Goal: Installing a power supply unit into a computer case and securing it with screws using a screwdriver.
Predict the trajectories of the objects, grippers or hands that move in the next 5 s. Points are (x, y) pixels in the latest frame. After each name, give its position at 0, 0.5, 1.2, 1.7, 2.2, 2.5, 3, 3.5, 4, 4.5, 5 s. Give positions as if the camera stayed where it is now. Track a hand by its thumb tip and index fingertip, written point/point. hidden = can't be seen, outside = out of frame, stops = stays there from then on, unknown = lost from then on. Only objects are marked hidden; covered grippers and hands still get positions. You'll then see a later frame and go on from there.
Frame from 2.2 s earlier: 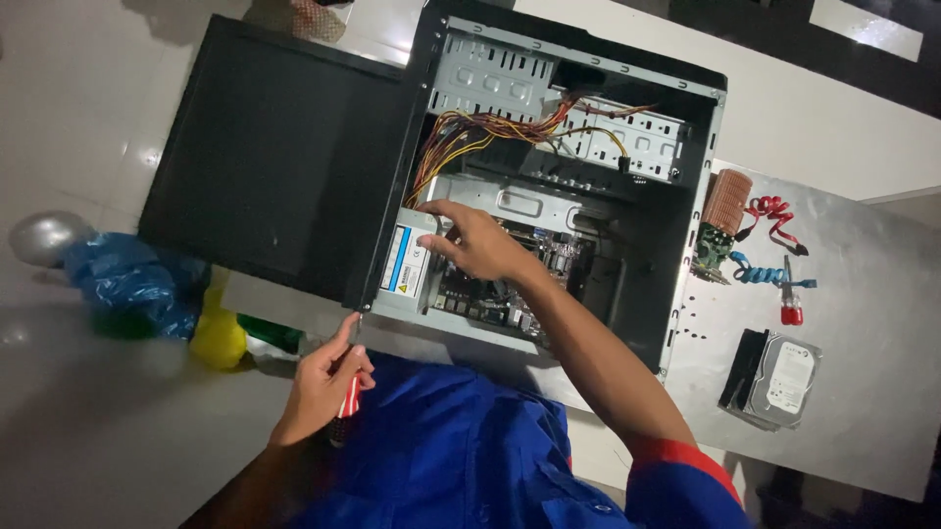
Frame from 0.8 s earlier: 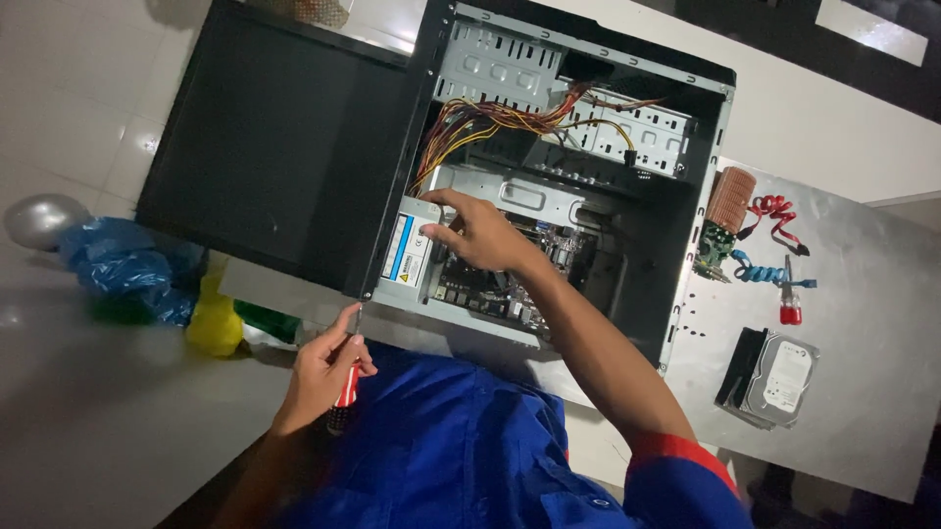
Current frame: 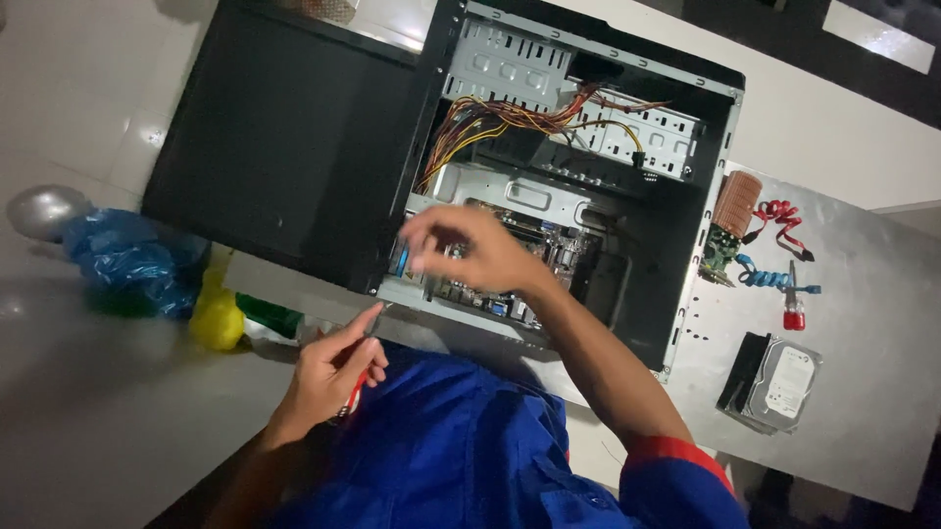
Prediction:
small silver screw: (384, 304) (395, 293) (401, 309) (370, 308) (364, 303) stops
left hand: (372, 347)/(379, 310) (382, 333)/(387, 296) (399, 325)/(399, 314) (365, 339)/(363, 317) (357, 341)/(354, 314) (355, 336)/(354, 310) stops
right hand: (410, 263)/(403, 233) (398, 309)/(392, 288) (403, 309)/(400, 300) (414, 250)/(412, 227) (426, 236)/(433, 198) stops

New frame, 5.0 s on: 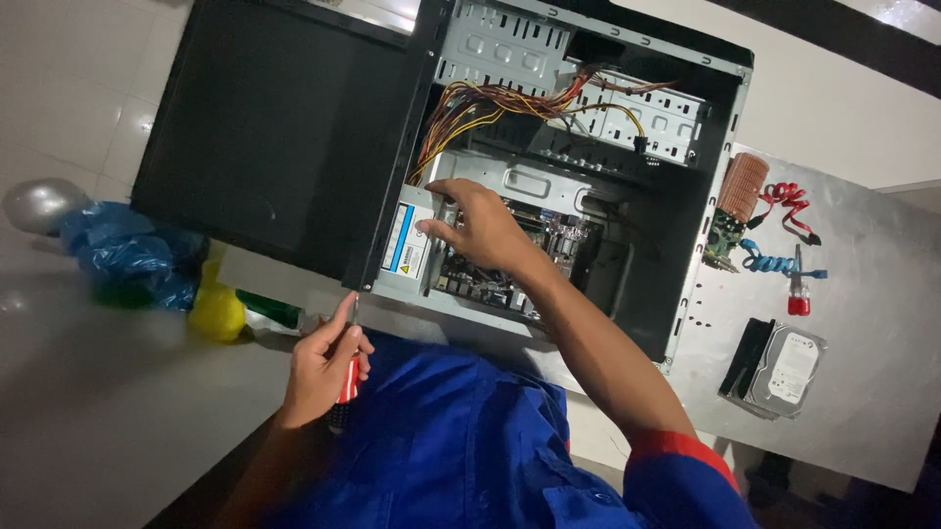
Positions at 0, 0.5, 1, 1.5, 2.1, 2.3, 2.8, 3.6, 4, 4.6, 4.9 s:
red and white screwdriver with black dotted grip: (348, 379) (349, 380) (381, 363) (401, 359) (408, 368) (420, 367) (429, 363) (405, 326) (432, 347) (445, 352) (489, 366)
small silver screw: (356, 294) (364, 295) (407, 292) (462, 288) (485, 311) (488, 318) (487, 305) (435, 252) (473, 285) (495, 297) (501, 298)
left hand: (353, 332)/(351, 298) (358, 337)/(359, 301) (399, 315)/(407, 274) (449, 315)/(459, 286) (462, 331)/(473, 308) (466, 337)/(476, 314) (472, 326)/(485, 318) (427, 293)/(445, 281) (461, 312)/(477, 307) (477, 323)/(495, 321) (504, 333)/(511, 332)
right hand: (420, 223)/(429, 185) (420, 213)/(427, 176) (429, 282)/(412, 256) (458, 292)/(468, 278) (481, 318)/(486, 303) (480, 329)/(485, 312) (485, 313)/(486, 296) (706, 272)/(705, 265) (724, 232)/(711, 229) (700, 229)/(728, 224) (560, 347)/(558, 332)

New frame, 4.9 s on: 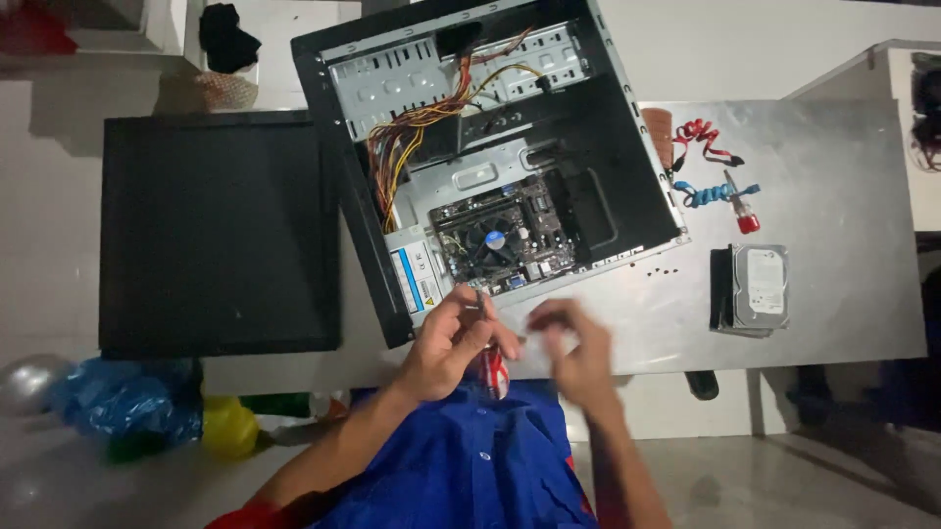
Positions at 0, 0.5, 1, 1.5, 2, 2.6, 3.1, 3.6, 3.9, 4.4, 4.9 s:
red and white screwdriver with black dotted grip: (491, 359) (494, 394) (467, 406) (459, 409) (451, 408) (448, 407) (442, 408) (439, 410) stops
small silver screw: (479, 292) (454, 335) (417, 354) (412, 349) stops
left hand: (492, 322)/(500, 321) (422, 300)/(434, 288) (425, 372)/(429, 361) (423, 360)/(432, 351) (421, 354)/(432, 349) (429, 358)/(435, 357) (419, 359)/(432, 349) (418, 359)/(429, 348) (421, 363)/(431, 360) stops
right hand: (554, 321)/(548, 310) (490, 408)/(488, 390) (462, 421)/(463, 408) (452, 421)/(453, 410) (448, 420)/(448, 417) (444, 407)/(440, 420) (428, 419)/(441, 427) (425, 427)/(446, 420) (428, 424)/(441, 428) (436, 415)/(440, 417) (429, 424)/(436, 425)

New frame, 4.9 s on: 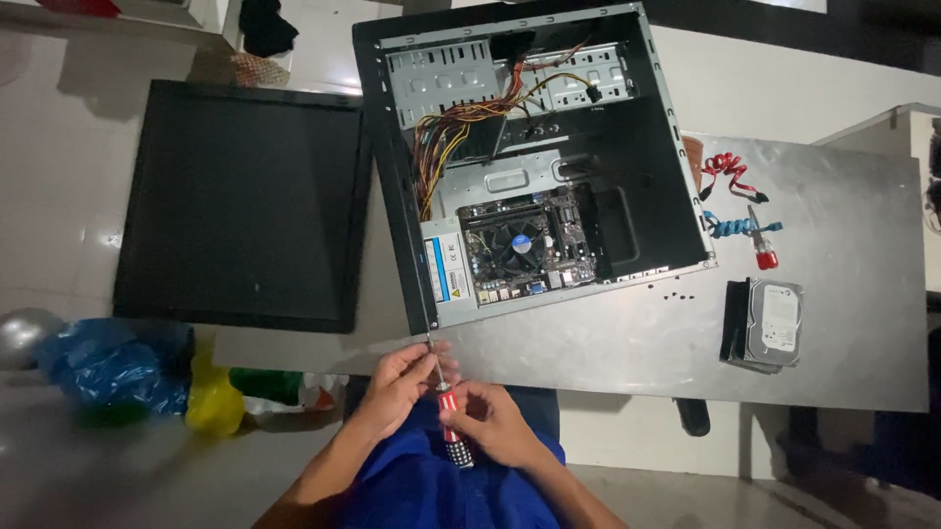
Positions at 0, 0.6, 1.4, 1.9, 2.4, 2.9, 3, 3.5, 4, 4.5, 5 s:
right hand: (441, 415)/(447, 417) (436, 418)/(440, 414) (436, 418)/(442, 422) (439, 408)/(443, 407) (436, 417)/(445, 411) (437, 419)/(443, 407) (440, 415)/(439, 408) (437, 419)/(444, 408) (434, 420)/(432, 408) (434, 415)/(442, 409) (437, 406)/(442, 393)

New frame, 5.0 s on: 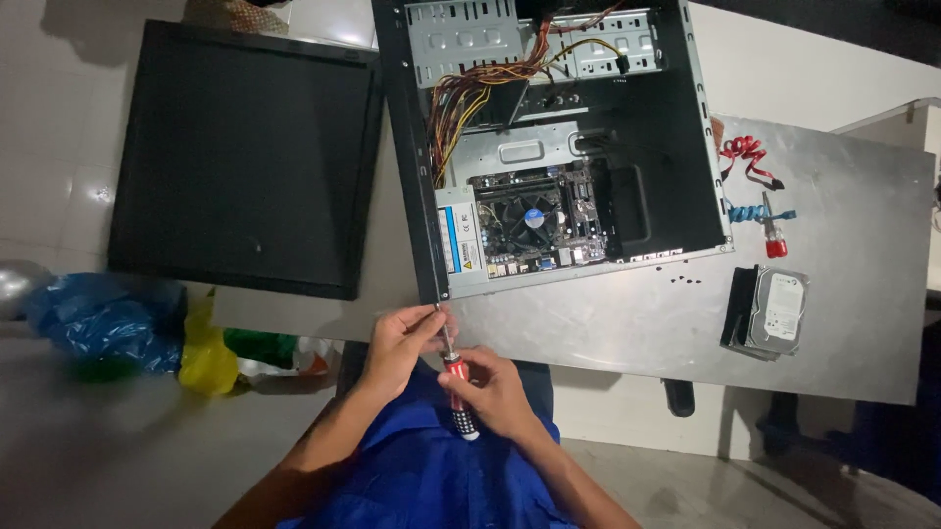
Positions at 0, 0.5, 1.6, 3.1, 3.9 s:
red and white screwdriver with black dotted grip: (457, 376) (472, 370) (589, 286) (574, 289) (611, 303)
left hand: (442, 318)/(450, 311) (437, 315)/(452, 312) (478, 198)/(454, 187) (475, 208)/(454, 191) (477, 206)/(455, 192)
right hand: (442, 378)/(448, 365) (465, 364)/(458, 354) (552, 280)/(558, 270) (553, 281)/(554, 267) (614, 283)/(643, 288)

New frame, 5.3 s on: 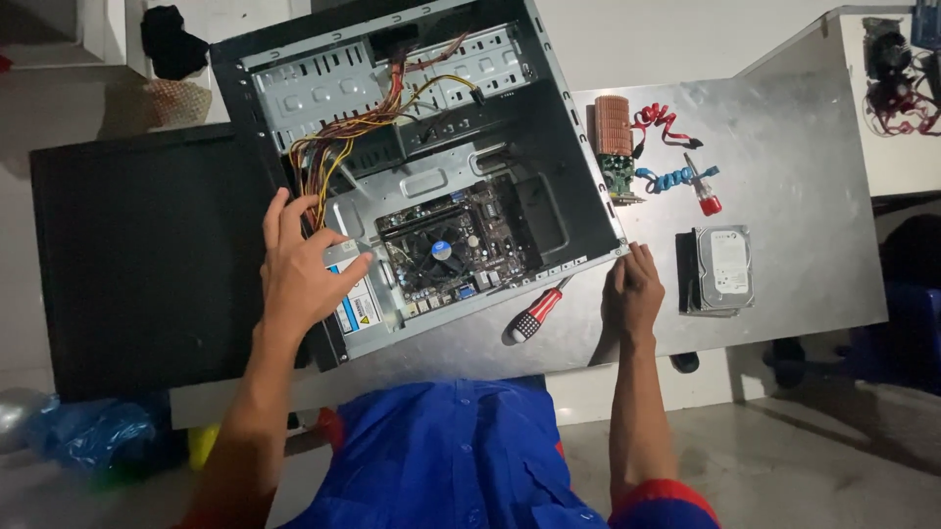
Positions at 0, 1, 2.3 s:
right hand: (619, 261)/(623, 244) (675, 278)/(681, 276) (660, 249)/(658, 252)

